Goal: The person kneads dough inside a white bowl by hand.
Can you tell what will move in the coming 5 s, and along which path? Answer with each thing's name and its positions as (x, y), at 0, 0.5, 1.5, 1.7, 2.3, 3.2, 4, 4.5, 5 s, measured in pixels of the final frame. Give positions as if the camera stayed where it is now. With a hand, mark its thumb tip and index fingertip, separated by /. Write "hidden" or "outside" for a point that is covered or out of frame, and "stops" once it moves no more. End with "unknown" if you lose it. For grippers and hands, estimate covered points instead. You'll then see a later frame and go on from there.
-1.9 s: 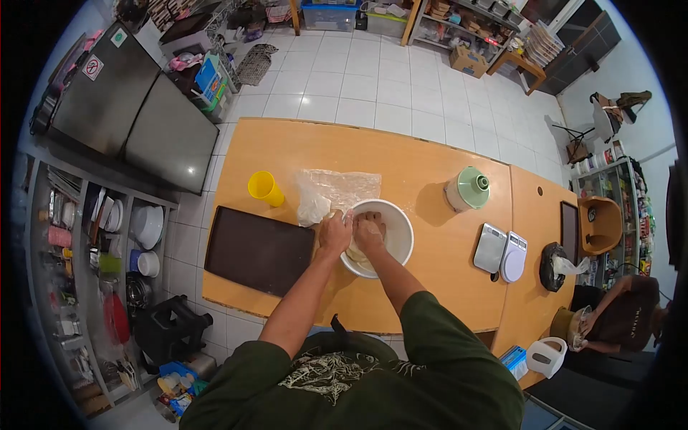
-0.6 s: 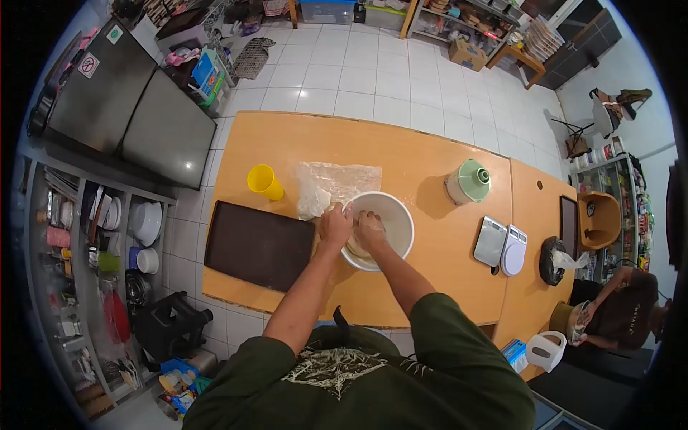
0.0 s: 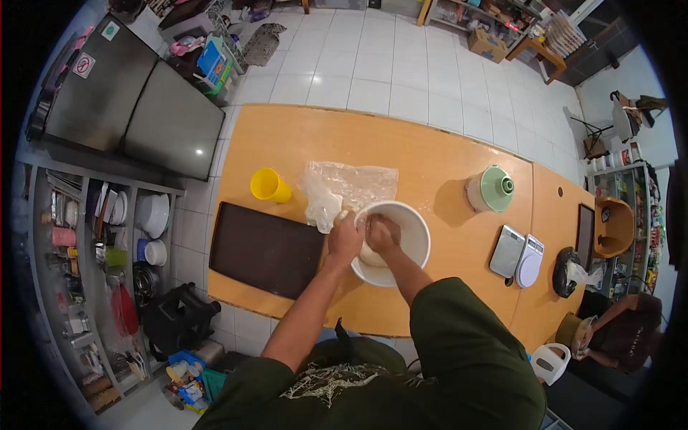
lump of pale dough: (372, 253) (370, 249) (366, 250) (371, 251) (373, 240) (379, 234) (378, 240) (376, 229) (376, 236)
right hand: (367, 218)/(368, 218) (365, 221)/(372, 213) (364, 225)/(366, 223) (367, 215)/(370, 215) (383, 256)/(393, 239) (376, 231)/(386, 215) (356, 240)/(371, 217) (370, 229)/(376, 213) (373, 236)/(370, 224)

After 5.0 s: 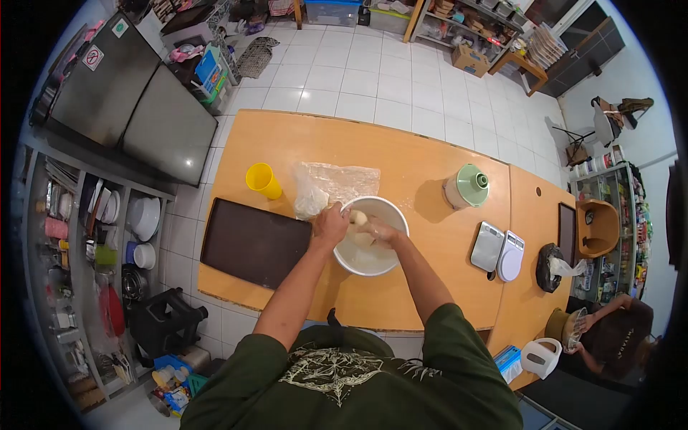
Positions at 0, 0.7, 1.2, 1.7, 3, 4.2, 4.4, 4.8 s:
lump of pale dough: (360, 226) (357, 242) (356, 242) (355, 240) (365, 222) (364, 235) stops
right hand: (357, 225)/(354, 216) (365, 232)/(365, 223) (343, 241)/(360, 225) (346, 235)/(355, 225) (352, 248)/(354, 214) (348, 232)/(355, 217) (346, 224)/(356, 210) (351, 220)/(357, 209)

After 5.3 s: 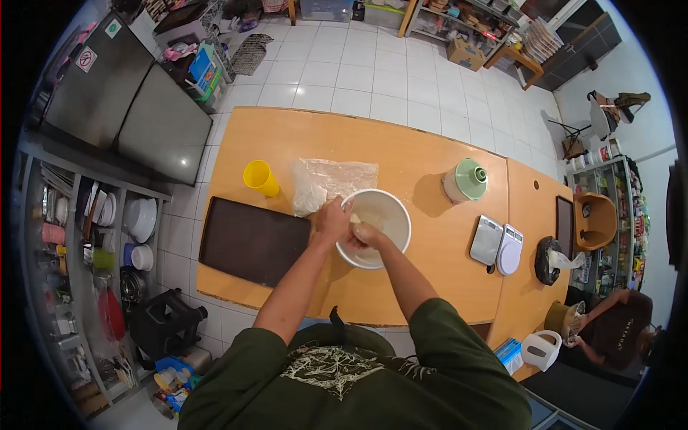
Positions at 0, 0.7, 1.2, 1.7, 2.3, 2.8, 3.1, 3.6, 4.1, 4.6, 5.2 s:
right hand: (350, 222)/(348, 232) (358, 206)/(354, 218) (347, 249)/(355, 245) (335, 226)/(337, 232) (357, 246)/(366, 248) (356, 224)/(360, 230) (367, 214)/(368, 221) (348, 250)/(352, 249) (347, 219)/(347, 228) (344, 238)/(349, 232) (348, 207)/(349, 219)

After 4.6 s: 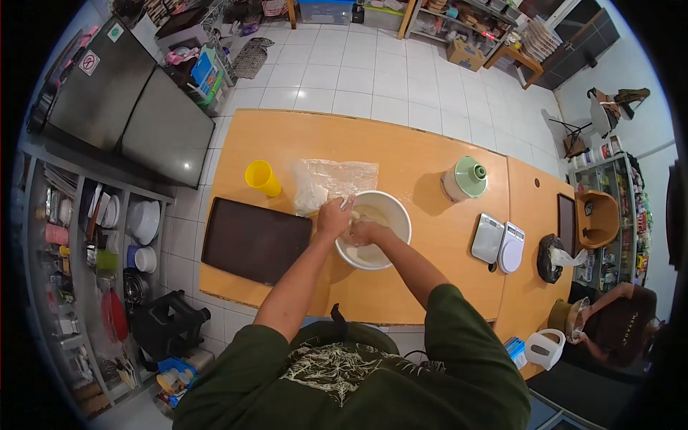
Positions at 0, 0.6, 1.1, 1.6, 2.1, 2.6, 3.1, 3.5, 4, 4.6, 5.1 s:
lump of pale dough: (363, 223) (363, 228) (355, 234) (360, 229) (358, 229) (362, 226) (360, 231) (360, 234) (353, 242) (355, 235) (359, 250)
left hand: (353, 195)/(342, 206) (352, 195)/(343, 206) (352, 195)/(343, 205) (352, 194)/(343, 205) (351, 195)/(341, 206) (352, 195)/(341, 207) (353, 197)/(342, 210) (354, 205)/(344, 215) (354, 204)/(344, 215) (351, 206)/(343, 214) (342, 224)/(336, 230)
right hand: (345, 237)/(350, 231) (348, 206)/(350, 218) (356, 201)/(360, 214) (357, 230)/(363, 229) (370, 201)/(372, 213) (377, 212)/(382, 208) (348, 243)/(350, 242) (367, 215)/(370, 216) (342, 244)/(347, 250) (347, 227)/(344, 235) (349, 221)/(352, 217)

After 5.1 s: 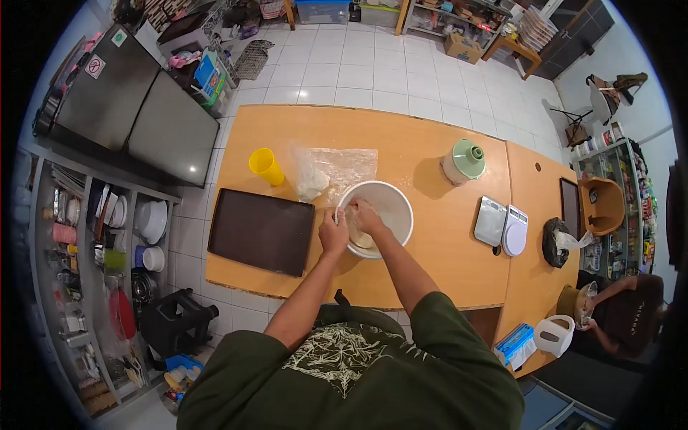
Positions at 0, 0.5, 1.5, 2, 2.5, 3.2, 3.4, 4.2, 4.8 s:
lump of pale dough: (361, 232) (356, 234) (361, 231) (357, 225) (356, 229) (358, 215) (360, 222) (357, 226) (365, 222)
right hand: (351, 204)/(353, 201) (359, 235)/(364, 231) (371, 193)/(362, 196) (347, 230)/(354, 207) (353, 227)/(358, 218) (358, 229)/(365, 207) (352, 235)/(359, 221) (360, 220)/(368, 214) (342, 237)/(348, 239)

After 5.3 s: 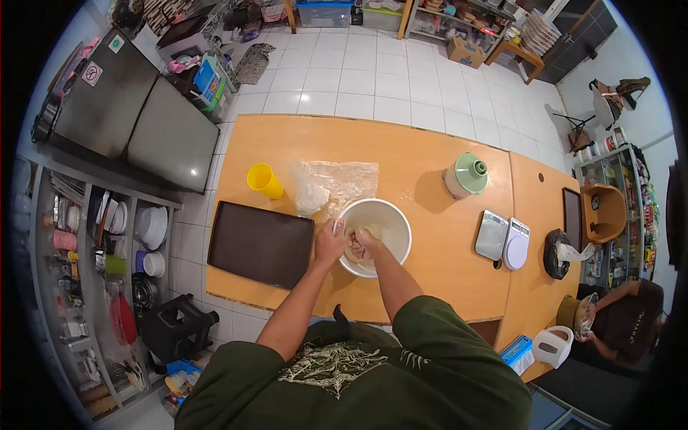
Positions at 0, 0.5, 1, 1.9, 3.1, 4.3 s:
right hand: (349, 228)/(350, 239) (364, 219)/(354, 223) (356, 255)/(361, 251) (356, 227)/(356, 235) (364, 214)/(356, 224) (343, 242)/(344, 250)

